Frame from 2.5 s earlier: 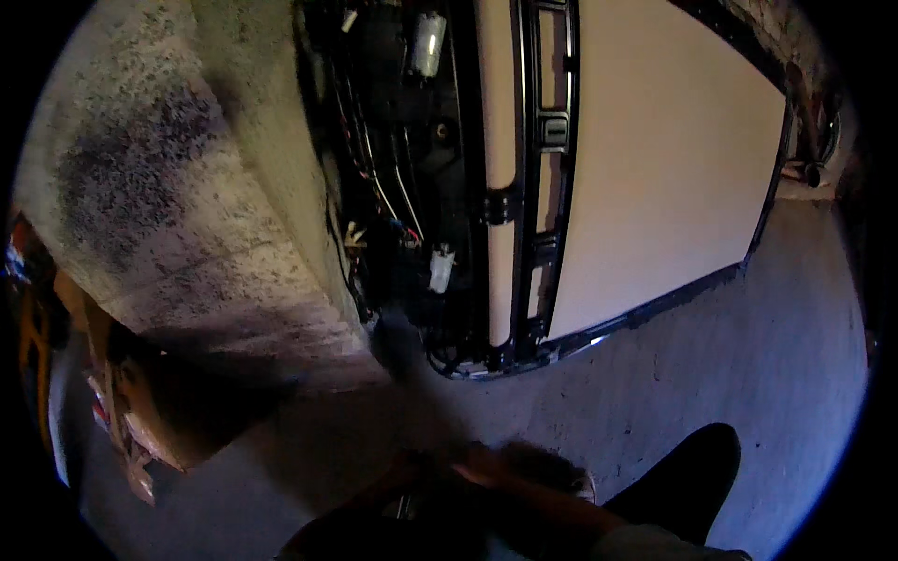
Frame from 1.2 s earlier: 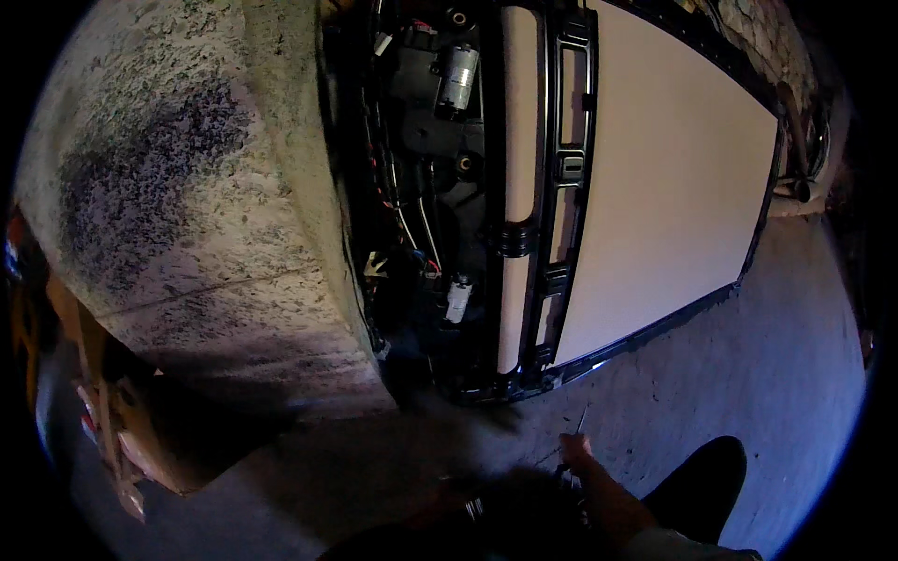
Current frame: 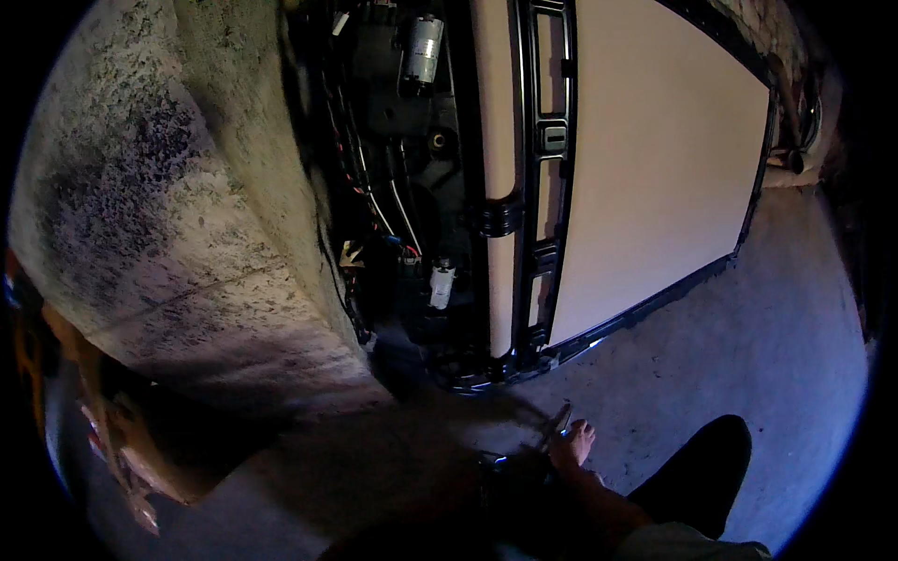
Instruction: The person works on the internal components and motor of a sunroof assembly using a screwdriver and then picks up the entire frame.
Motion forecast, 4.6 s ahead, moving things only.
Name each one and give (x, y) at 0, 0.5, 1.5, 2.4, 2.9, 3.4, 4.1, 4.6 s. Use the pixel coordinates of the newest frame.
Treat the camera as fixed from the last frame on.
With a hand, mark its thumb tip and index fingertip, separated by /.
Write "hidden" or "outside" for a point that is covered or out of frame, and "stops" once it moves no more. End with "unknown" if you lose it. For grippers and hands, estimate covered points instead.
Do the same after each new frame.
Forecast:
left hand: (483, 456)/(475, 454) (411, 91)/(357, 58) (395, 87)/(368, 79) (390, 50)/(369, 38) (383, 26)/(380, 35) (372, 27)/(368, 31) (364, 39)/(366, 40) (369, 38)/(370, 38)
right hand: (558, 433)/(578, 423) (547, 243)/(553, 226) (409, 12)/(386, 16) (400, 13)/(389, 19) (414, 11)/(413, 15) (400, 12)/(373, 23) (396, 23)/(372, 37) (409, 21)/(385, 30)

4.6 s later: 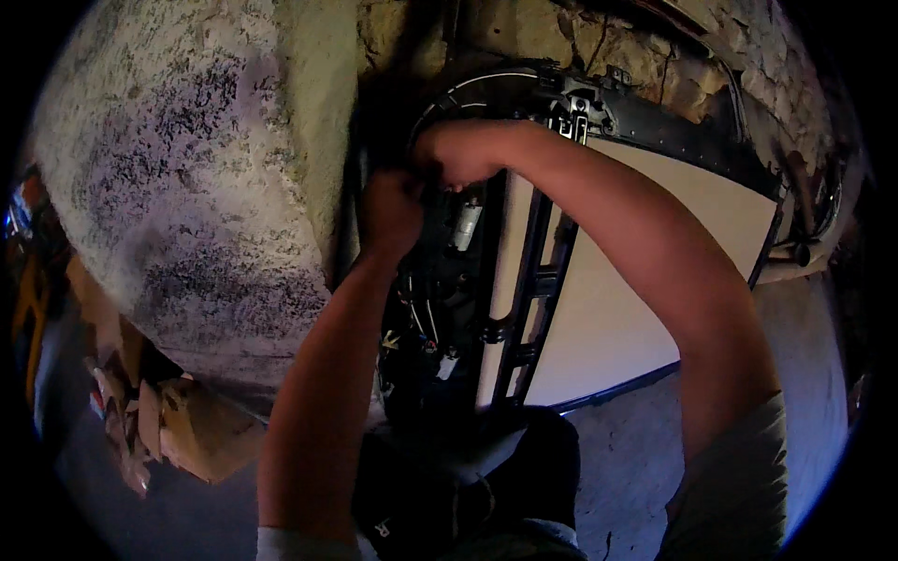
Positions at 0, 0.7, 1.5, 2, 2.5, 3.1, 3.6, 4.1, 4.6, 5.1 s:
left hand: (417, 185)/(418, 180) (418, 184)/(421, 181) (419, 183)/(417, 184) (422, 182)/(419, 181) (419, 179)/(418, 178) (432, 194)/(428, 170) (431, 201)/(431, 176) (428, 226)/(434, 176) (442, 222)/(430, 145) (477, 386)/(470, 376)
right hand: (450, 183)/(431, 180) (443, 178)/(435, 179) (445, 179)/(442, 179) (446, 177)/(444, 175) (452, 172)/(448, 170) (462, 234)/(461, 186) (455, 262)/(462, 197) (441, 274)/(466, 197) (499, 345)/(503, 335) (517, 468)/(529, 471)

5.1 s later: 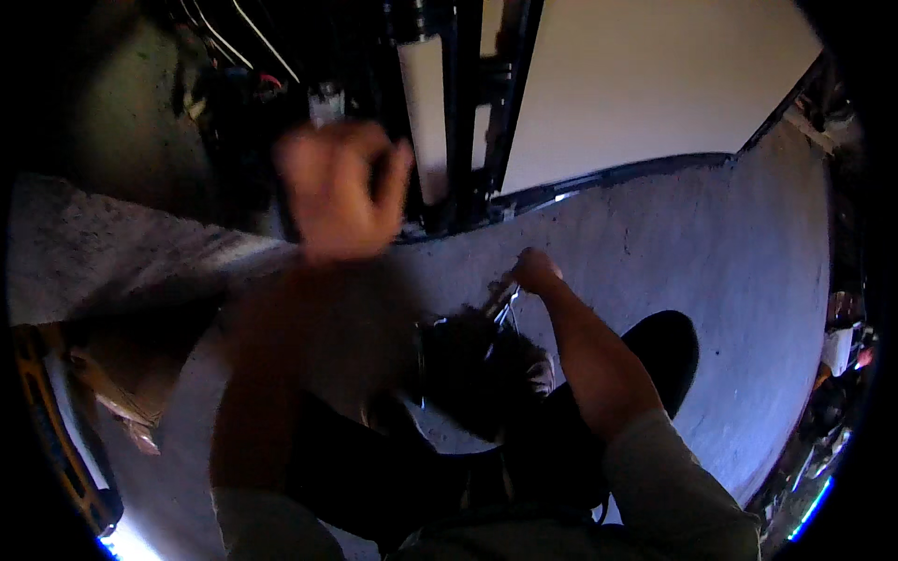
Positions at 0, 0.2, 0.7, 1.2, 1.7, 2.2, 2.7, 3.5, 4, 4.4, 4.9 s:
hex key set in green holder: (427, 338) (427, 338) (427, 338) (435, 307) (420, 307) (361, 351) (380, 380) (276, 381) (286, 358) (318, 322) (360, 337)
longer silver hex key: hidden hidden hidden hidden (518, 210) (485, 236) (461, 259) (346, 231) (354, 234) (383, 234) hidden
thin silver hex key: hidden hidden hidden hidden hidden hidden hidden hidden hidden (509, 188) (453, 247)
left hand: (386, 158)/(360, 140) (417, 323)/(410, 303) (442, 345)/(413, 328) (444, 303)/(428, 273) (452, 290)/(426, 253) (454, 305)/(424, 253) (463, 308)/(433, 258) (374, 250)/(353, 241) (372, 254)/(356, 242) (401, 258)/(378, 236) (437, 282)/(414, 251)
right hand: (502, 279)/(518, 281) (511, 288)/(525, 294) (508, 298)/(517, 303) (504, 302)/(517, 305) (542, 198)/(538, 200) (520, 214)/(509, 220) (468, 246)/(482, 211) (471, 325)/(476, 323) (456, 317)/(462, 310) (567, 177)/(540, 181) (502, 198)/(487, 200)

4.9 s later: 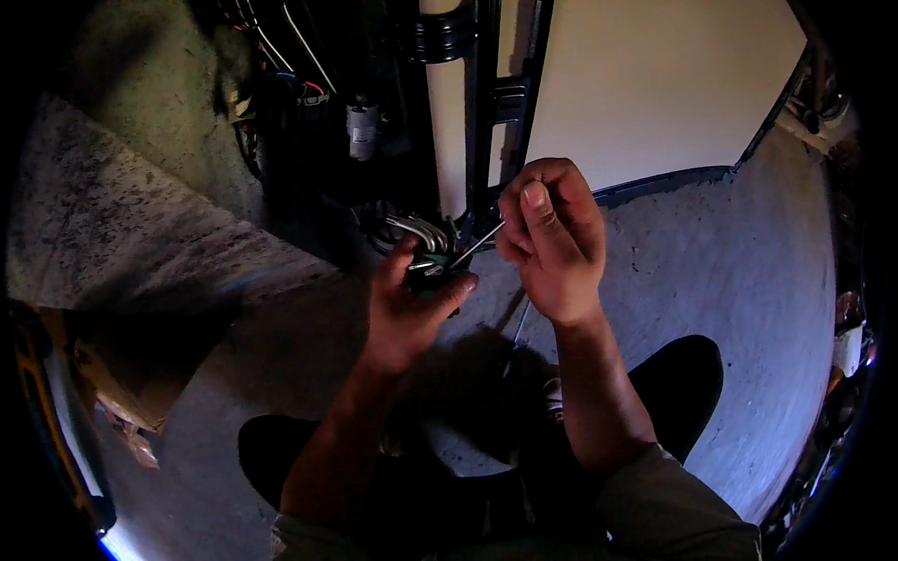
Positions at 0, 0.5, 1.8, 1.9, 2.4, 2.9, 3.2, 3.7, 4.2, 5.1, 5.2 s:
sunroof assembly with black frame and beige shade: (547, 73) (547, 73) (547, 73) (547, 73) (547, 73) (547, 73) (547, 73) (547, 73) (547, 73) (702, 108) (690, 106)
long screwdriver with dark handle: (515, 341) (515, 341) (530, 313) (514, 295) (577, 383) (848, 387) hidden hidden hidden hidden hidden
hex key set in green holder: (431, 272) (446, 272) (434, 279) (440, 270) (606, 355) hidden hidden hidden hidden hidden hidden
thin silver hex key: (494, 231) (482, 245) hidden hidden hidden hidden hidden hidden hidden hidden hidden
left hand: (469, 280)/(447, 251) (481, 289)/(461, 250) (448, 265)/(445, 256) (470, 283)/(467, 253) (649, 311)/(625, 316) unknown
right hand: (538, 186)/(525, 190) (508, 210)/(500, 199) (515, 312)/(522, 314) (516, 277)/(511, 287) (597, 351)/(598, 335) unknown

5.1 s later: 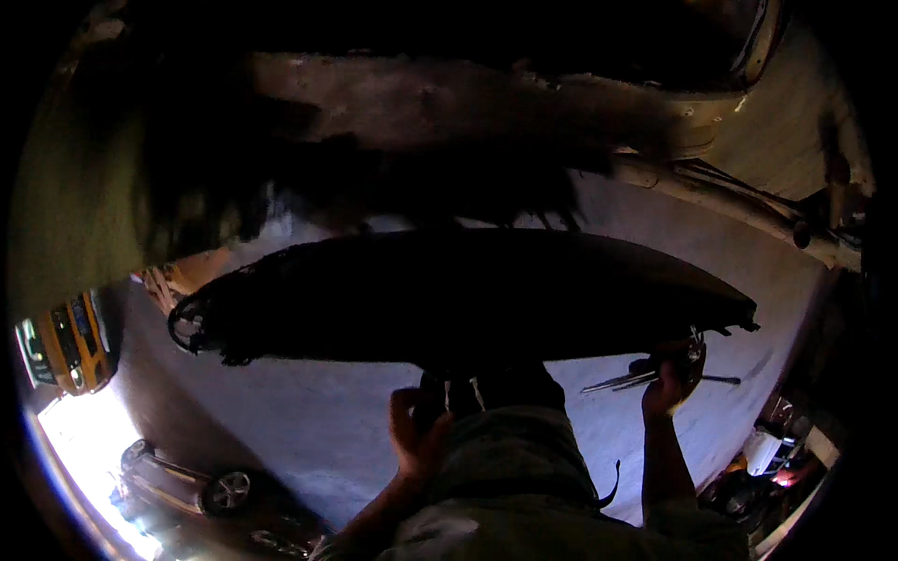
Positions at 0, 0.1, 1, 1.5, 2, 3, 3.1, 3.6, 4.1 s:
sunroof assembly with black frame and beige shade: (470, 297) (453, 300) (444, 344) (441, 334) (423, 330) (424, 329) (426, 326) (426, 324) (467, 334)
long screwdriver with dark handle: (676, 373) (668, 380) (596, 460) (566, 449) (546, 451) (558, 447) (562, 447) (551, 452) (582, 458)
hex key set in green holder: (671, 365) (662, 373) (597, 451) (556, 444) (533, 440) hidden hidden hidden (582, 456)
left hand: (443, 418)/(418, 394) (432, 415)/(420, 383) (441, 433)/(455, 426) (421, 426)/(436, 416) (418, 426)/(431, 421) (420, 429)/(429, 427) (421, 427)/(431, 427) (419, 428)/(428, 428) (452, 444)/(450, 436)
right hand: (662, 371)/(676, 349) (664, 368)/(677, 345) (616, 432)/(607, 419) (573, 430)/(567, 418) (554, 425)/(541, 415) (550, 420)/(537, 413) (552, 420)/(539, 412) (547, 425)/(541, 416) (598, 445)/(595, 431)

